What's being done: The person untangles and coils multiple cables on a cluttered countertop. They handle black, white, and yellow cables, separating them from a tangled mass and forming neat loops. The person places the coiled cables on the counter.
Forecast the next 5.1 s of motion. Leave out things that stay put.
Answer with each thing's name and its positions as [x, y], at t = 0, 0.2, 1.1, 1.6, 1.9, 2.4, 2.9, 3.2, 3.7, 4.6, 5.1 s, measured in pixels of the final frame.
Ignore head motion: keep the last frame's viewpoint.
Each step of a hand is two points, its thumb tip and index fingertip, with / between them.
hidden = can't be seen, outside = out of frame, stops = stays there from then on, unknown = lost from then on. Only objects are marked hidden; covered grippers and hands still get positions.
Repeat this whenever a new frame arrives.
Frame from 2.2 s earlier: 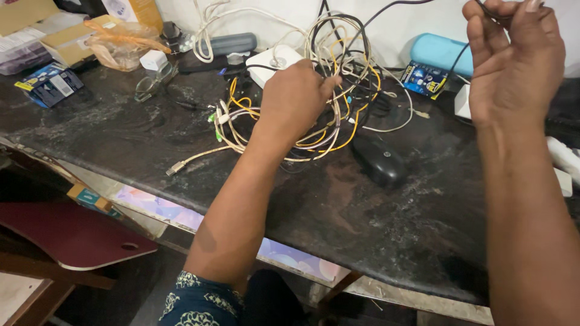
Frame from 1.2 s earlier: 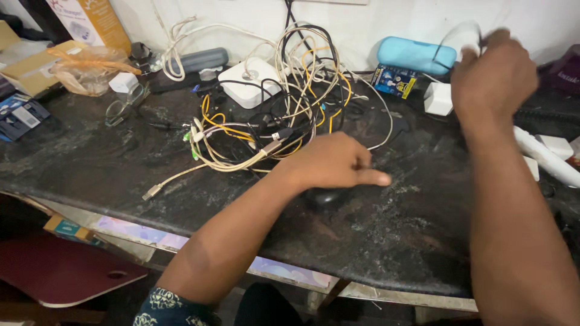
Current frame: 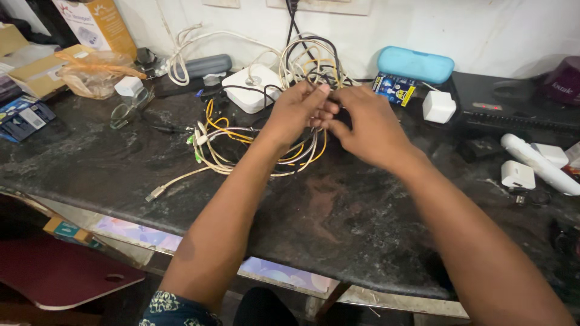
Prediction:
black wired computer mouse: hidden hidden [325, 161] [305, 139] [295, 155] [305, 163] [306, 163] [313, 160] [301, 143] [332, 170] [289, 132]
left hand: [324, 86]/[325, 99] [327, 92]/[315, 99] [322, 92]/[327, 77] [303, 80]/[301, 56] [316, 91]/[305, 57] [343, 106]/[361, 102] [342, 101]/[364, 110] [325, 81]/[348, 72] [303, 86]/[279, 44] [336, 91]/[355, 60] [262, 60]/[256, 36]
right hand: [328, 124]/[334, 102] [335, 114]/[338, 106] [351, 101]/[366, 63] [335, 127]/[331, 116] [339, 123]/[344, 114] [362, 84]/[370, 74] [357, 83]/[363, 78] [353, 89]/[346, 92] [326, 130]/[333, 119] [343, 114]/[345, 110] [332, 160]/[335, 165]

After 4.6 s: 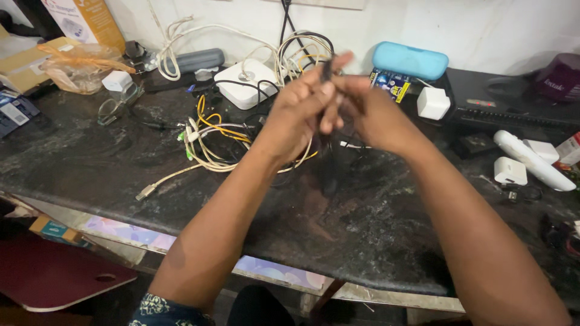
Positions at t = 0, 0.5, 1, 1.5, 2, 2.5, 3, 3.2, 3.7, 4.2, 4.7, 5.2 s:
black wired computer mouse: [327, 168] [283, 130] [294, 157] [311, 178] [277, 139] [287, 158] [301, 166] [295, 155] [287, 160] [299, 162] [276, 139] [284, 163]
left hand: [331, 87]/[349, 55] [255, 55]/[248, 31] [304, 77]/[314, 75] [333, 96]/[362, 83] [272, 73]/[246, 19] [326, 94]/[345, 85] [293, 60]/[324, 42] [269, 55]/[287, 32] [327, 89]/[340, 74] [311, 71]/[344, 77] [269, 57]/[242, 19] [331, 97]/[343, 127]
right hand: [338, 111]/[339, 107] [327, 158]/[330, 162] [394, 67]/[386, 74] [363, 80]/[357, 74] [322, 134]/[329, 128] [392, 64]/[394, 60] [344, 112]/[333, 99] [318, 130]/[319, 119] [347, 86]/[364, 80] [347, 93]/[348, 82] [325, 131]/[320, 117] [373, 74]/[378, 71]

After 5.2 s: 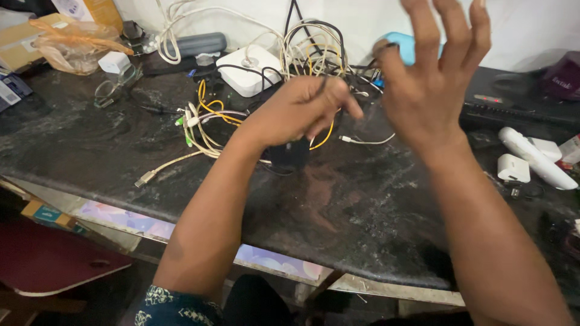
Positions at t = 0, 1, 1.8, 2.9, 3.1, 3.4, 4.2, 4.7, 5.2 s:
black wired computer mouse: [289, 152] [291, 171] [292, 153] [303, 163] [306, 174] [312, 186] [309, 148] [314, 143] [326, 173]
left hand: [342, 85]/[352, 118] [312, 65]/[327, 113] [346, 86]/[330, 91] [357, 96]/[343, 119] [358, 154]/[342, 150] [351, 162]/[342, 153] [337, 72]/[339, 81] [343, 67]/[355, 85] [340, 64]/[363, 68]
right hand: [386, 63]/[392, 60] [354, 98]/[351, 106] [378, 78]/[379, 72] [350, 105]/[360, 82] [346, 135]/[344, 70] [348, 151]/[327, 100] [365, 60]/[359, 50] [376, 61]/[370, 49] [382, 67]/[361, 33]

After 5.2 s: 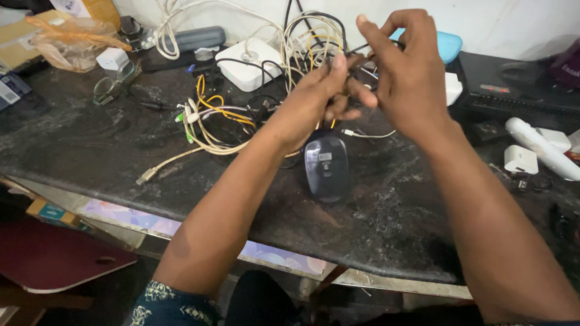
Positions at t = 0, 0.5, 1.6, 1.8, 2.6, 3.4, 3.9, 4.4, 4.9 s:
black wired computer mouse: [327, 168] [311, 156] [305, 168] [295, 176] [303, 152] [315, 171] [310, 152] [284, 135] [311, 156]
left hand: [340, 56]/[364, 60] [302, 43]/[314, 41] [343, 90]/[345, 109] [346, 89]/[352, 119] [333, 84]/[337, 80] [352, 71]/[376, 80] [328, 60]/[347, 41] [270, 31]/[300, 14] [313, 43]/[351, 44]
right hand: [384, 58]/[361, 23] [343, 90]/[352, 71] [375, 110]/[333, 61] [351, 115]/[342, 96] [374, 78]/[364, 94] [367, 67]/[355, 37] [355, 66]/[347, 90] [375, 75]/[373, 87] [377, 50]/[376, 53]

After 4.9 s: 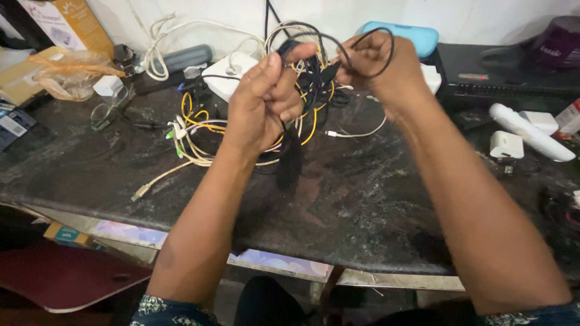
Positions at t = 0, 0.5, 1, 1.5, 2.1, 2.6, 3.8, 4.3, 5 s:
black wired computer mouse: [289, 161] [291, 160] [294, 157] [296, 147] [281, 146] [241, 143] [272, 149] [275, 157] [285, 156]
left hand: [270, 53]/[310, 49] [280, 62]/[319, 61] [285, 59]/[304, 79] [290, 63]/[307, 55] [253, 49]/[270, 47] [185, 42]/[211, 29] [294, 98]/[307, 84] [294, 74]/[313, 123] [288, 62]/[293, 103]
right hand: [343, 51]/[343, 54] [328, 56]/[318, 54] [326, 73]/[310, 60] [303, 84]/[297, 82] [318, 101]/[314, 85] [336, 149]/[331, 134] [289, 114]/[277, 117] [328, 58]/[322, 44] [327, 86]/[306, 43]

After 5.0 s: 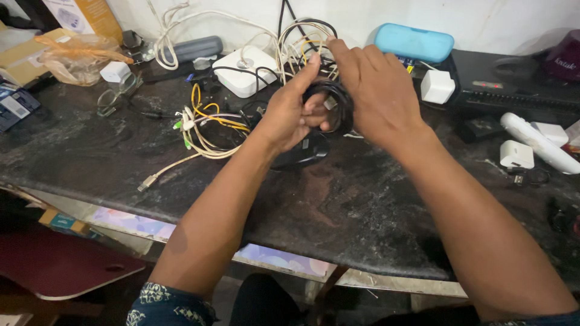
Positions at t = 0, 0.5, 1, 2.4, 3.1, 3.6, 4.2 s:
black wired computer mouse: [300, 151] [293, 145] [294, 140] [291, 156] [294, 157] [292, 158] [283, 153]
left hand: [310, 56]/[311, 99] [272, 45]/[288, 79] [290, 42]/[302, 59] [309, 56]/[309, 69] [314, 59]/[315, 65] [312, 58]/[314, 68] [276, 43]/[284, 48]
right hand: [347, 83]/[332, 37] [321, 126]/[303, 88] [313, 103]/[310, 88] [366, 63]/[377, 55] [327, 92]/[341, 55] [329, 87]/[320, 71] [301, 114]/[316, 89]

